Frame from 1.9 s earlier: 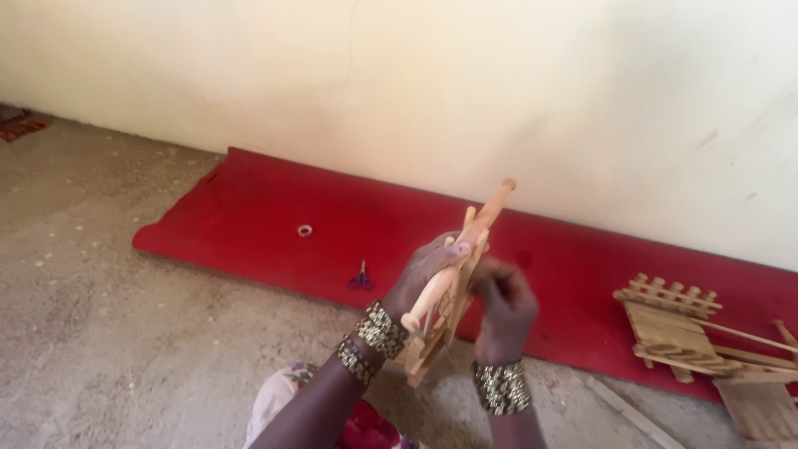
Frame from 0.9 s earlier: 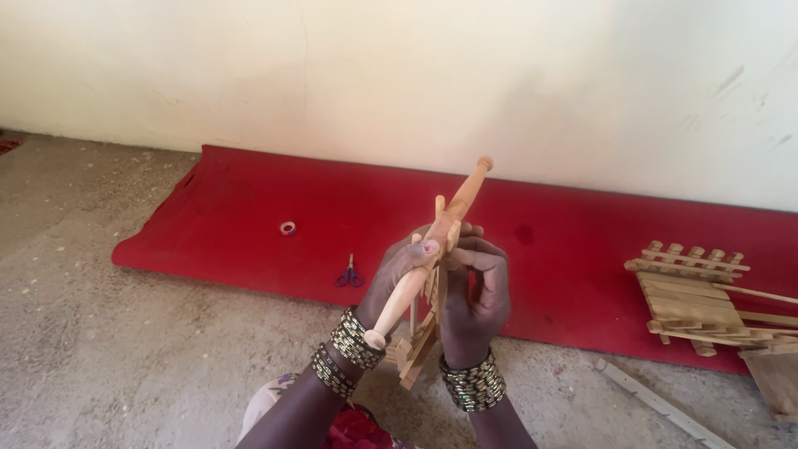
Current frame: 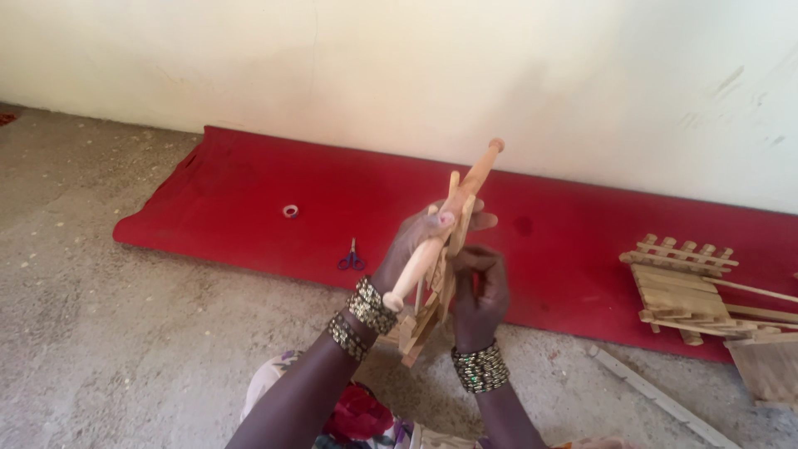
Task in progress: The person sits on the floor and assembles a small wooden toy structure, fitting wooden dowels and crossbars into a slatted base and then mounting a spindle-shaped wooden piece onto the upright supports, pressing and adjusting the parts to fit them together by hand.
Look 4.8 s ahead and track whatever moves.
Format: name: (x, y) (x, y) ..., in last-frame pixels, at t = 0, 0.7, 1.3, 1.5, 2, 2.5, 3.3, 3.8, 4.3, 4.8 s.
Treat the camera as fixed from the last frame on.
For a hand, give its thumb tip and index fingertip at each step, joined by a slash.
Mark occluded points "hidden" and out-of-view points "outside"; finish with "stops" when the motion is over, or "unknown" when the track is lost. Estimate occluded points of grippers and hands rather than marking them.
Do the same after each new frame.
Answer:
wooden toy cart frame with spindle-shaped yoke: (436, 262) (424, 257) (420, 251) (422, 249) (424, 267) (406, 264) (415, 265) (438, 274) (440, 273) (453, 276)
left hand: (445, 215)/(474, 206) (406, 197)/(439, 189) (393, 193)/(429, 182) (397, 193)/(433, 184) (394, 241)/(427, 226) (362, 234)/(391, 225) (375, 225)/(410, 222) (424, 215)/(450, 210) (426, 212)/(455, 211) (438, 248)/(454, 229)
right hand: (459, 265)/(462, 264) (438, 264)/(439, 266) (432, 273)/(431, 272) (432, 258)/(431, 254) (437, 219)/(436, 211) (413, 225)/(411, 214) (433, 245)/(432, 234) (486, 261)/(480, 258) (461, 266)/(455, 261) (457, 288)/(469, 262)

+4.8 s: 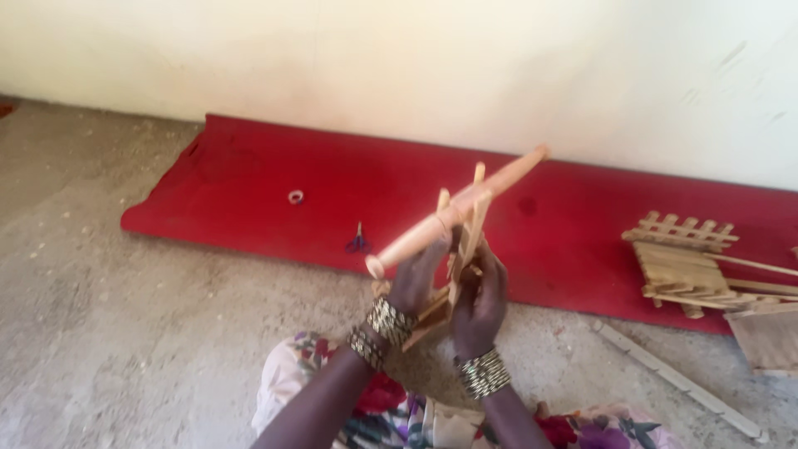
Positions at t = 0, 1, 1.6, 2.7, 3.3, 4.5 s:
wooden toy cart frame with spindle-shaped yoke: (459, 256) (444, 231) (415, 269) (394, 237) (378, 233) (420, 233)
left hand: (445, 228)/(459, 210) (425, 212)/(399, 158) (392, 178)/(404, 158) (384, 168)/(369, 140) (363, 180)/(345, 153) (403, 207)/(417, 180)
right hand: (463, 268)/(474, 242) (424, 263)/(470, 231) (410, 213)/(410, 158) (487, 225)/(480, 226) (426, 317)/(423, 317) (435, 217)/(439, 216)

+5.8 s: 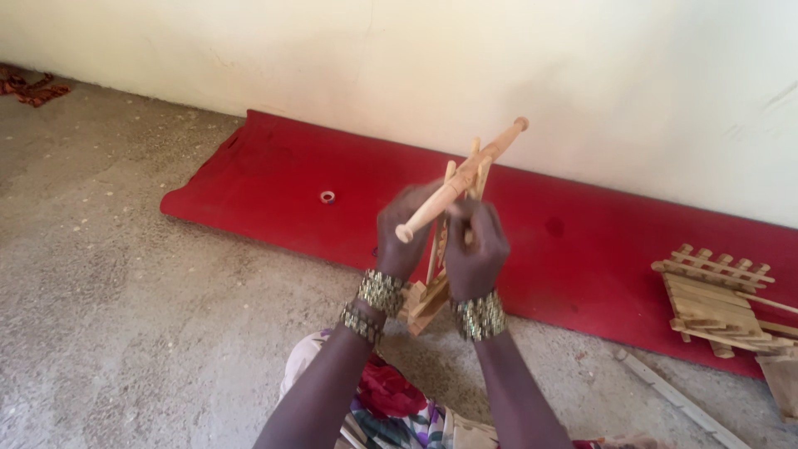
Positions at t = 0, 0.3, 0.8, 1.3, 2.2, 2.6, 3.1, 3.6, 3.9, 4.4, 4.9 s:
wooden toy cart frame with spindle-shaped yoke: (441, 239) (456, 234) (464, 253) (455, 234) (440, 197) (449, 207) (439, 233) (439, 244) (440, 243) stops
left hand: (438, 205)/(441, 185) (435, 249)/(435, 239) (482, 212)/(478, 187) (456, 258)/(434, 224) (459, 209)/(425, 183) (456, 217)/(439, 196) (455, 255)/(446, 259) (449, 272)/(438, 268) (451, 268)/(444, 269) (435, 258)/(451, 261) (431, 251)/(453, 247)
right hand: (457, 210)/(458, 205) (434, 267)/(436, 267) (503, 214)/(500, 203) (472, 235)/(469, 230) (462, 208)/(460, 205) (459, 204)/(460, 197) (455, 244)/(455, 237) (449, 289)/(450, 288) (446, 309)/(446, 303) (444, 293)/(444, 289) (447, 273)/(447, 270)

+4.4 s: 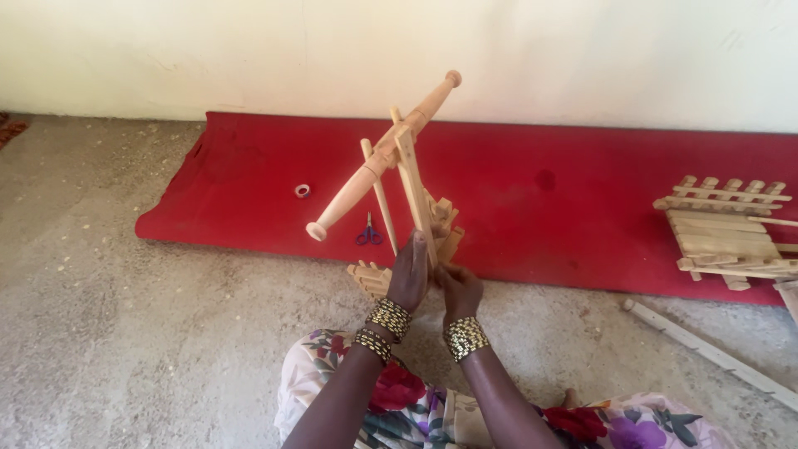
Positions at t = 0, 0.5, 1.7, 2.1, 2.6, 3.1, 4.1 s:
wooden toy cart frame with spindle-shaped yoke: (419, 215) (419, 214) (429, 212) (433, 197) (435, 204) (429, 206) (433, 212)
left hand: (416, 236)/(437, 234) (411, 230)/(436, 220) (419, 179)/(426, 168) (432, 229)/(431, 217) (436, 244)/(434, 236) (434, 261)/(431, 249) (434, 266)/(432, 252)
right hand: (439, 266)/(438, 263) (436, 247)/(435, 244) (435, 163)/(438, 156) (441, 235)/(441, 233) (447, 239)/(445, 235) (462, 214)/(462, 213) (457, 230)/(459, 225)

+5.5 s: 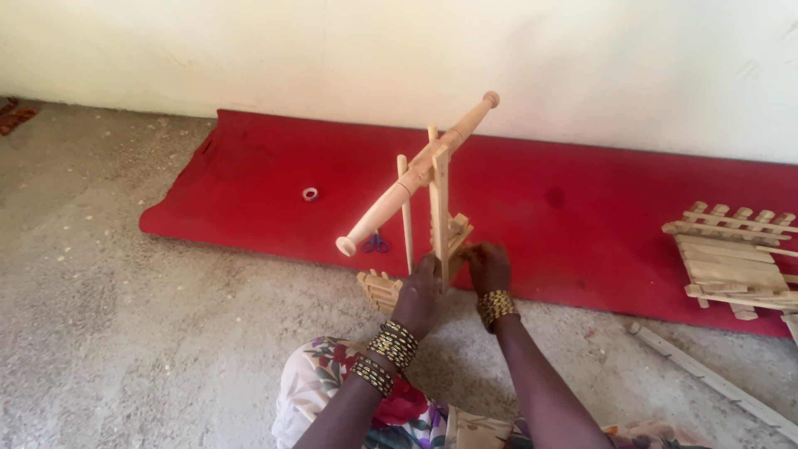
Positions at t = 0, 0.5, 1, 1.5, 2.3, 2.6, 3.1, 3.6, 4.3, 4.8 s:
wooden toy cart frame with spindle-shaped yoke: (438, 224) (430, 218) (430, 216) (430, 211) (438, 206) (425, 221) (413, 234) (442, 218) (423, 252) (428, 239)
left hand: (436, 277)/(436, 258) (433, 263)/(433, 260) (428, 260)/(430, 257) (430, 258)/(430, 258) (429, 201)/(425, 175) (395, 188)/(396, 179) (410, 187)/(415, 163) (417, 229)/(423, 222) (408, 210)/(414, 175) (401, 198)/(418, 168)
right hand: (468, 253)/(471, 255) (456, 271)/(456, 271) (445, 282)/(446, 282) (445, 259)/(444, 259) (441, 228)/(446, 229) (431, 172)/(434, 172) (414, 196)/(418, 191) (423, 262)/(424, 264) (439, 203)/(438, 190) (438, 190)/(431, 186)

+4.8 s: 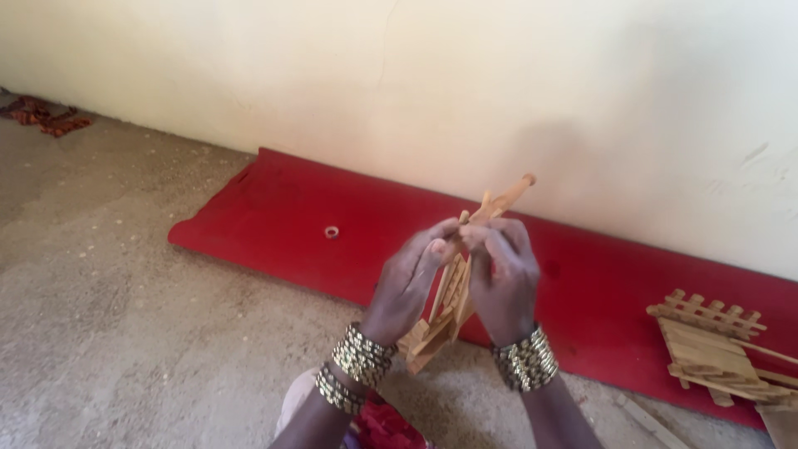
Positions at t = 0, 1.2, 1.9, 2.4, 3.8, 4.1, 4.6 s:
wooden toy cart frame with spindle-shaped yoke: (451, 284) (466, 292) (460, 300) (462, 301) (461, 281) stops
left hand: (436, 245)/(450, 224) (491, 254)/(470, 201) (492, 249)/(481, 222) (495, 245)/(481, 226) (469, 234)/(464, 189) stops
right hand: (465, 244)/(459, 239) (511, 203)/(501, 199) (490, 219)/(494, 201) (505, 215)/(508, 193) (502, 203)/(499, 207) (523, 187)/(512, 192) (503, 200)/(498, 203)

